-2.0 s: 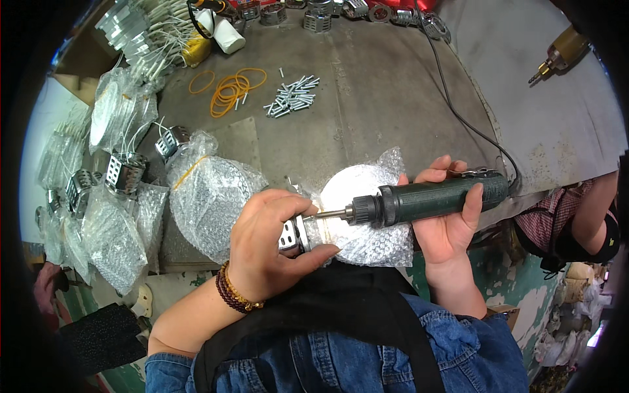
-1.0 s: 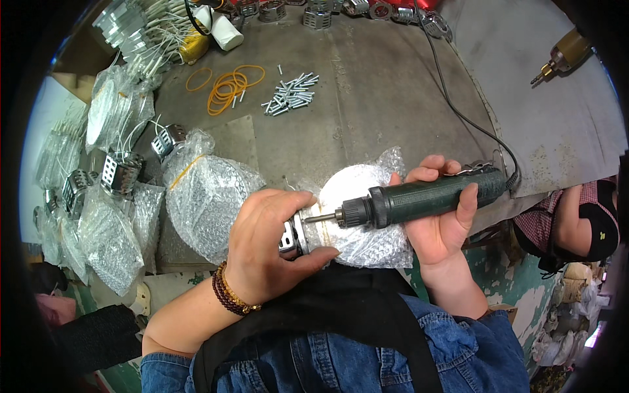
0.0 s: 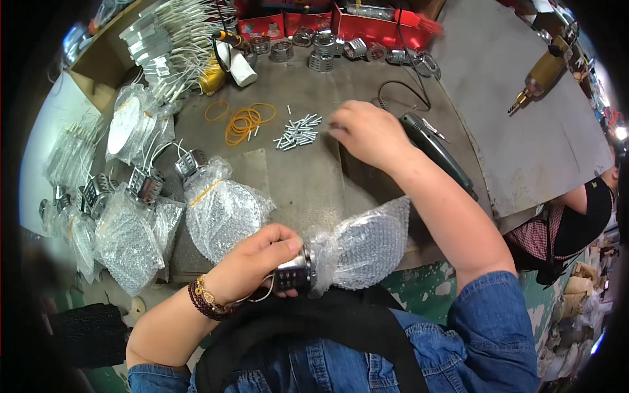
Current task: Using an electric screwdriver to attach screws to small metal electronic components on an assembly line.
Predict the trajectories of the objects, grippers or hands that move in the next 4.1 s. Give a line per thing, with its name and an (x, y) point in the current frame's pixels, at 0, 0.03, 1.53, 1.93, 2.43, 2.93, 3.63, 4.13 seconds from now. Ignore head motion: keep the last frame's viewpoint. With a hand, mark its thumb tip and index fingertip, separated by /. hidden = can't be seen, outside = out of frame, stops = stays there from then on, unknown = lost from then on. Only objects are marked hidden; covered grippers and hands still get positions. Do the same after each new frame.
dark green electric screwdriver: (439, 153) (439, 153) (439, 153) (437, 148) (440, 152) (440, 152) (440, 152) (484, 132)
bubble-wrapped disc with metal cap: (352, 253) (351, 250) (343, 233) (349, 241) (352, 240) (347, 224) (350, 225) (351, 241)
left hand: (296, 240)/(301, 245) (294, 238)/(298, 245) (321, 266)/(326, 218) (317, 261)/(317, 226) (323, 261)/(321, 228) (322, 264)/(322, 215) (322, 267)/(329, 243) (323, 265)/(317, 255)
right hand: (344, 131)/(343, 119) (328, 131)/(327, 121) (353, 245)/(348, 233) (439, 162)/(449, 143) (318, 129)/(318, 122) (337, 266)/(329, 255) (341, 267)/(336, 254) (474, 136)/(469, 122)

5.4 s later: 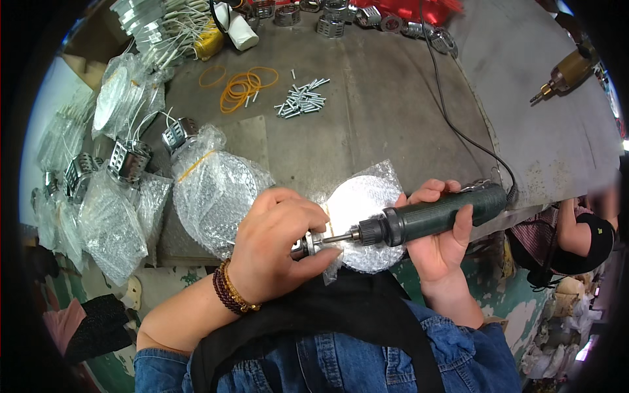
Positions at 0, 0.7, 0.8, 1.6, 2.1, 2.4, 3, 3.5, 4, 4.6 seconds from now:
dark green electric screwdriver: (432, 216) (428, 216) (428, 215) (429, 206) (427, 206) (428, 205) (427, 205) (497, 147) (468, 147) (468, 147)
bubble-wrapped disc with metal cap: (354, 222) (351, 222) (350, 222) (352, 226) (353, 225) (352, 226) (352, 225) (351, 228) (333, 230) (252, 174)
second bubble-wrapped disc with metal cap: (216, 193) (216, 193) (216, 193) (216, 193) (216, 193) (216, 193) (216, 193) (216, 193) (216, 193) (204, 182)
left hand: (326, 250)/(321, 233) (329, 248)/(323, 224) (327, 246)/(324, 224) (326, 248)/(318, 214) (326, 248)/(318, 209) (325, 249)/(321, 199) (325, 249)/(318, 199) (274, 277)/(271, 214) (256, 271)/(253, 240) (240, 235)/(244, 220)
right hand: (470, 213)/(459, 187) (464, 214)/(455, 182) (466, 214)/(456, 180) (463, 197)/(459, 171) (461, 198)/(455, 172) (458, 201)/(453, 175) (459, 203)/(452, 170) (481, 143)/(483, 126) (352, 254)/(312, 199) (246, 206)/(228, 116)

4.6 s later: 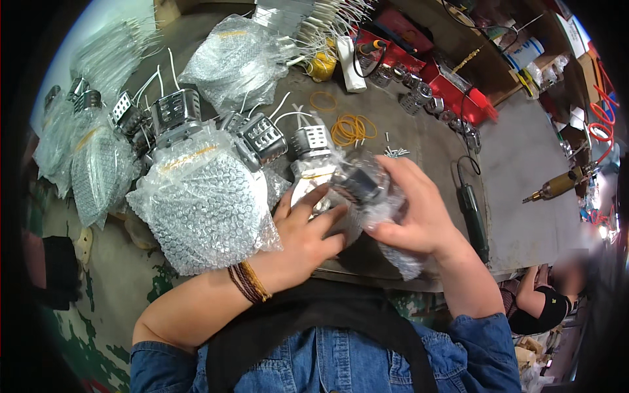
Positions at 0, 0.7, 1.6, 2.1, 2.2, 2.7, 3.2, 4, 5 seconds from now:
bubble-wrapped disc with metal cap: (383, 208) (335, 184) (350, 185) stops
second bubble-wrapped disc with metal cap: (319, 195) (354, 217) (349, 176) (347, 155) stops
bubble-wrapped disc with white wires: (234, 64) (234, 64) (208, 63) (404, 237) (402, 245) (402, 251) (406, 251) (372, 269) (386, 271)
perforated metal cap: hidden hidden hidden (431, 95) (431, 95) (431, 95) (449, 163) (456, 249) (432, 244)
left hand: (330, 249)/(337, 238) (307, 248)/(321, 237) (307, 256)/(321, 250) (340, 285)/(355, 284) (378, 280)/(401, 263) (400, 276)/(425, 226) (415, 267)/(432, 221) (428, 248)/(419, 244) (400, 264)/(416, 240)
right hand: (374, 229)/(378, 158) (298, 172)/(317, 122) (206, 56)/(228, 57) (424, 250)/(409, 225) (412, 257)/(398, 247) (427, 118)/(432, 103) (445, 174)/(450, 173) (453, 252)/(457, 229) (420, 257)/(432, 223)

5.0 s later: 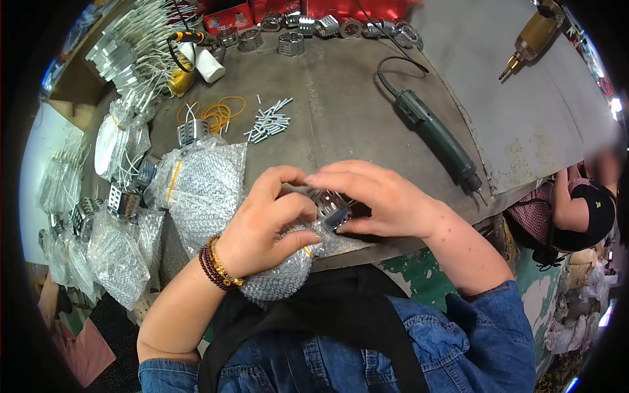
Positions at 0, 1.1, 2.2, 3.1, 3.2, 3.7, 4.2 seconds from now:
bubble-wrapped disc with white wires: (280, 263) (377, 238) (340, 225) (343, 204) (343, 201) (351, 207) (344, 209)
perforated metal cap: (330, 208) (306, 250) (273, 243) (273, 246) (277, 243) (296, 252) (298, 241)
left hand: (310, 244)/(311, 209) (306, 284)/(287, 234) (241, 280)/(230, 254) (270, 230)/(273, 212) (268, 226)/(267, 204) (299, 260)/(308, 231) (289, 250)/(306, 224)
right hand: (345, 223)/(311, 182) (387, 187)/(367, 189) (293, 183)/(280, 152) (310, 259)/(312, 252) (309, 258)/(312, 250) (337, 273)/(338, 269) (340, 227)/(338, 221)

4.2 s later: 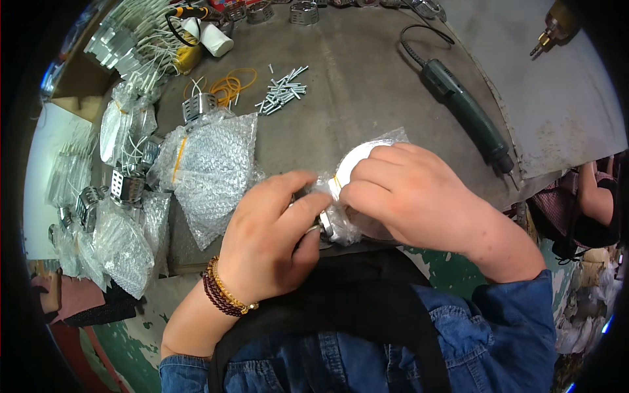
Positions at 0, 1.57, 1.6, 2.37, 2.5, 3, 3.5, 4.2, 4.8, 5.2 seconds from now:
dark green electric screwdriver: (469, 115) (469, 115) (469, 115) (469, 115) (469, 115) (469, 115) (483, 106) (439, 194) (436, 197) (433, 197)
bubble-wrapped disc with white wires: (369, 187) (366, 201) (364, 202) (356, 189) (358, 187) (362, 187) (363, 205) stops
perforated metal cap: (316, 222) (294, 222) (291, 224) (293, 226) (288, 227) (295, 228) (301, 238) (301, 237) (301, 234) (301, 232)
left hand: (307, 232)/(326, 203) (322, 231)/(312, 183) (318, 232)/(308, 185) (313, 237)/(307, 182) (314, 242)/(302, 188) (323, 242)/(318, 198) (324, 245)/(314, 226) (330, 250)/(315, 226) (333, 248)/(315, 213) (334, 249)/(316, 207)
right hand: (364, 207)/(363, 201) (315, 87)/(317, 84) (310, 89)/(314, 86) (337, 210)/(331, 195) (333, 231)/(329, 219) (329, 236)/(323, 227) (469, 103)/(483, 82) (492, 175)/(474, 150) (487, 183)/(471, 161) (486, 184)/(470, 159)

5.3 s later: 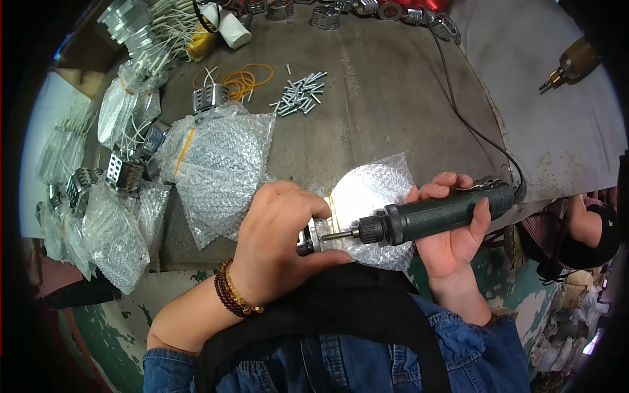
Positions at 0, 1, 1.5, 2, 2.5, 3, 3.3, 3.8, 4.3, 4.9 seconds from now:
dark green electric screwdriver: (437, 214) (440, 201) (437, 196) (434, 197) (437, 200) (514, 117) (493, 116) (455, 115) stops
bubble-wrapped disc with white wires: (366, 215) (365, 215) (366, 213) (366, 214) (365, 215) (371, 239) (348, 214) (352, 212) (352, 197) (355, 194)
perforated metal cap: (307, 239) (303, 237) (305, 238) (304, 238) (302, 238) (267, 247) (273, 255) (281, 251) (275, 250) (283, 244)
left hand: (337, 257)/(326, 215) (336, 255)/(323, 204) (332, 258)/(328, 192) unknown
right hand: (486, 206)/(473, 181) (488, 193)/(474, 162) (484, 188)/(471, 168) (480, 188)/(467, 171) (486, 194)/(468, 163) (500, 100)/(493, 77) (398, 82)/(397, 63) (331, 102)/(328, 94) (324, 239)/(312, 235) (312, 233)/(306, 224)

